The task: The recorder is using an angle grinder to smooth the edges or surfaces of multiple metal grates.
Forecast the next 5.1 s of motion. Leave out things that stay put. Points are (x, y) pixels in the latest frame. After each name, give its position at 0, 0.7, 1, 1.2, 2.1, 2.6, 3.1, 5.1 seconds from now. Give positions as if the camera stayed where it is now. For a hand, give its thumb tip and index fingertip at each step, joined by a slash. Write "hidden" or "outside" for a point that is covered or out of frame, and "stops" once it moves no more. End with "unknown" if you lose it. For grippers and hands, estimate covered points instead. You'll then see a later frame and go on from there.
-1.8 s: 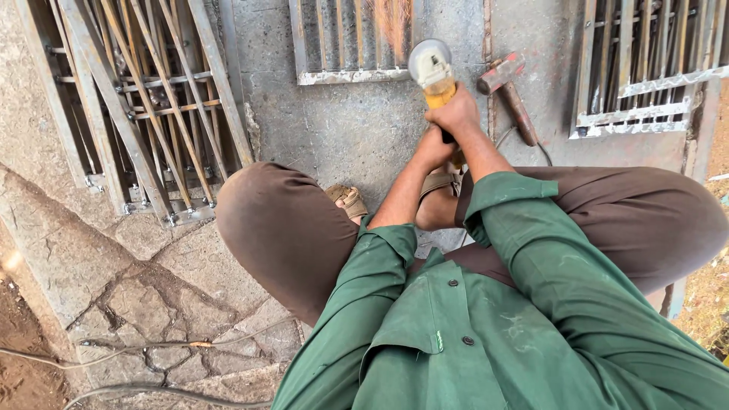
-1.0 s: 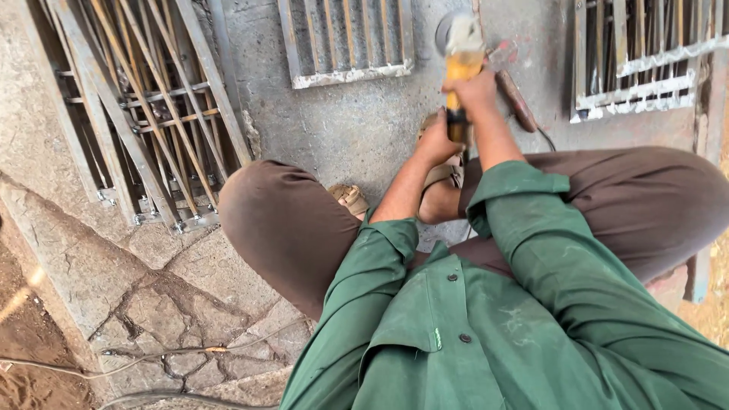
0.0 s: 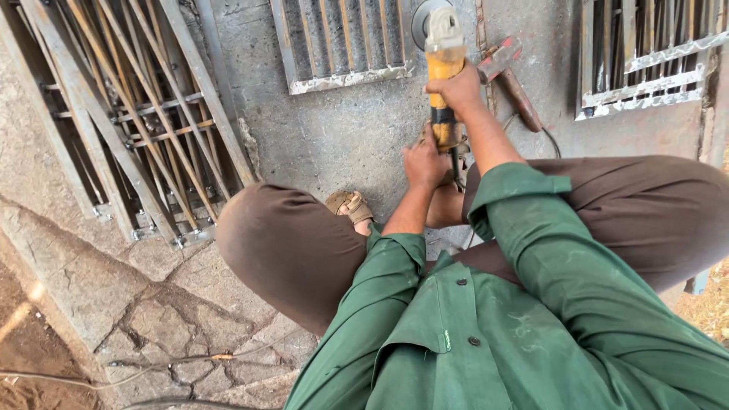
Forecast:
yellow angle grinder: (444, 74) (446, 81) (440, 84) (452, 80) outside outside outside hidden
metal grate with shiny ground ends: (339, 23) (339, 23) (339, 23) (339, 23) (339, 23) (315, 6) (325, 35) outside
left hand: (442, 154)/(428, 119) (441, 149)/(440, 136) (437, 137)/(433, 130) (386, 77)/(363, 79) (314, 80)/(298, 80) (333, 31)/outside (332, 44)/(321, 15) (356, 63)/(345, 75)
right hand: (427, 86)/(439, 63) (429, 97)/(447, 68) (428, 101)/(449, 73) (436, 96)/(458, 72) outside outside outside unknown

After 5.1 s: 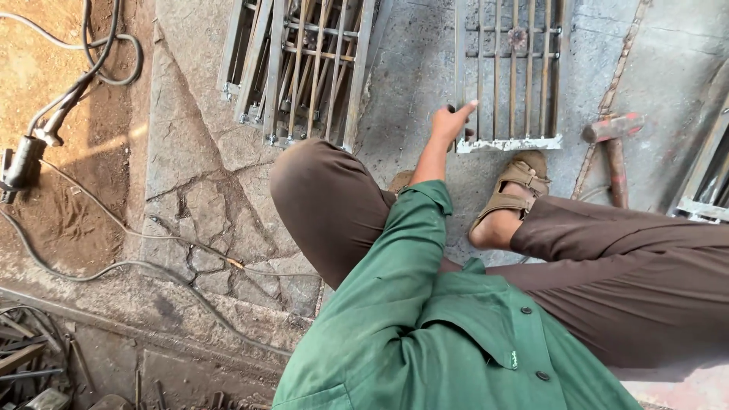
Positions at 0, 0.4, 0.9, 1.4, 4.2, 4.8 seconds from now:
metal grate with shiny ground ends: (513, 43) (529, 47) (519, 43) (518, 24) hidden hidden
metal grate with welded bars: (319, 42) (319, 42) (319, 42) (319, 42) (427, 42) (587, 68)
left hand: (479, 106)/(464, 114) (500, 106)/(487, 116) (496, 112)/(486, 121) (488, 90)/(477, 93) (465, 60)/(449, 58) (500, 134)/(488, 102)

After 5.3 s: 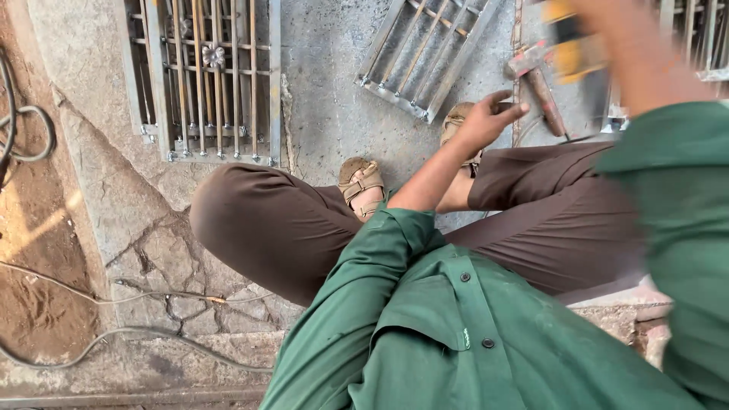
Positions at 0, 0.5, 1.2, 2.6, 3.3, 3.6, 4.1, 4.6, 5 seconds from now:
yellow angle grinder: (569, 28) (422, 50) (401, 100) (392, 113) (411, 104) stops
left hand: (518, 108)/(507, 93) (416, 111)/(411, 114) (435, 121)/(431, 116) (442, 133)/(439, 122) (449, 129)/(445, 122) (440, 130)/(435, 119) stops
right hand: (495, 30)/outside (400, 52)/(419, 33) (393, 120)/(409, 92) (387, 109)/(386, 92) (405, 124)/(421, 90) (399, 122)/(415, 90) stops

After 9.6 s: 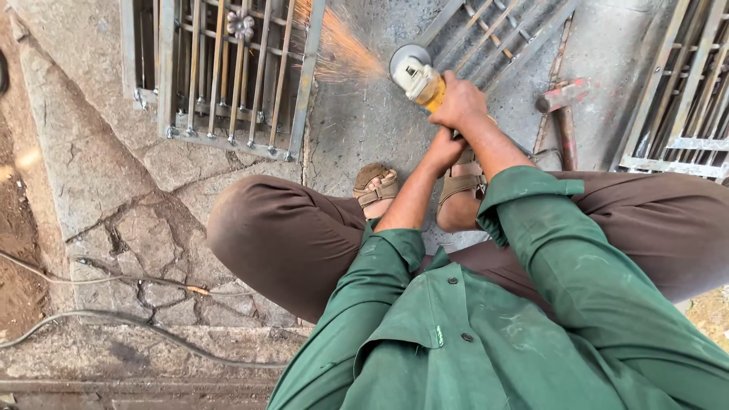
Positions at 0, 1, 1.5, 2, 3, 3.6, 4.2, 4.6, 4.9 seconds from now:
yellow angle grinder: (433, 95) (466, 85) (453, 89) (459, 89) (464, 93) (470, 95) (472, 99) (469, 99) (474, 104)
left hand: (473, 135)/(462, 115) (496, 131)/(485, 119) (505, 114)/(488, 106) (515, 115)/(483, 108) (516, 118)/(493, 113) (523, 122)/(499, 113) (527, 132)/(511, 114) (526, 132)/(506, 116) (528, 131)/(497, 121)
right hand: (432, 118)/(448, 78) (455, 109)/(480, 85) (449, 117)/(464, 90) (451, 119)/(466, 95) (458, 115)/(476, 101) (464, 116)/(476, 103) (469, 122)/(485, 107) (467, 125)/(475, 112) (467, 126)/(478, 112)

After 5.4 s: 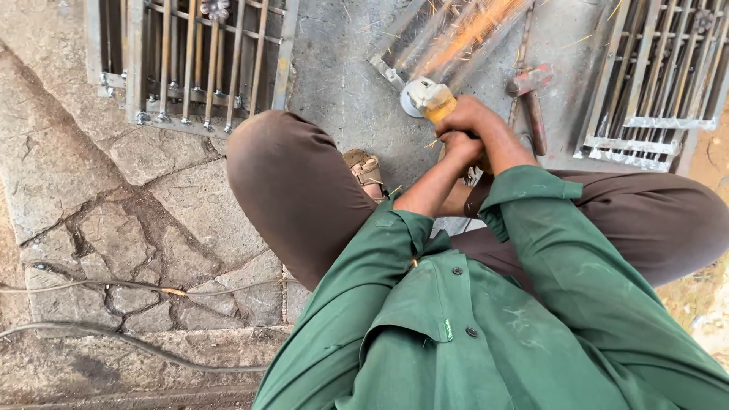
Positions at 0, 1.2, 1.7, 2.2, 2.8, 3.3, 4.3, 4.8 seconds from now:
yellow angle grinder: (443, 110) (516, 93) (501, 92) (447, 95) (421, 96) (444, 81) (415, 100) (434, 81)
metal grate with welded bars: (461, 20) (465, 29) outside stops
left hand: (492, 139)/(470, 132) (406, 97)/(405, 94) (362, 64)/(353, 60) (466, 130)/(461, 120) (459, 128)/(449, 113) (482, 113)/(461, 101) (455, 121)/(444, 111) (478, 113)/(465, 104)
right hand: (438, 133)/(448, 122) (500, 92)/(510, 82) (486, 86)/(499, 75) (437, 107)/(460, 87) (418, 119)/(429, 104) (437, 104)/(452, 88) (415, 118)/(428, 106) (427, 107)/(436, 93)

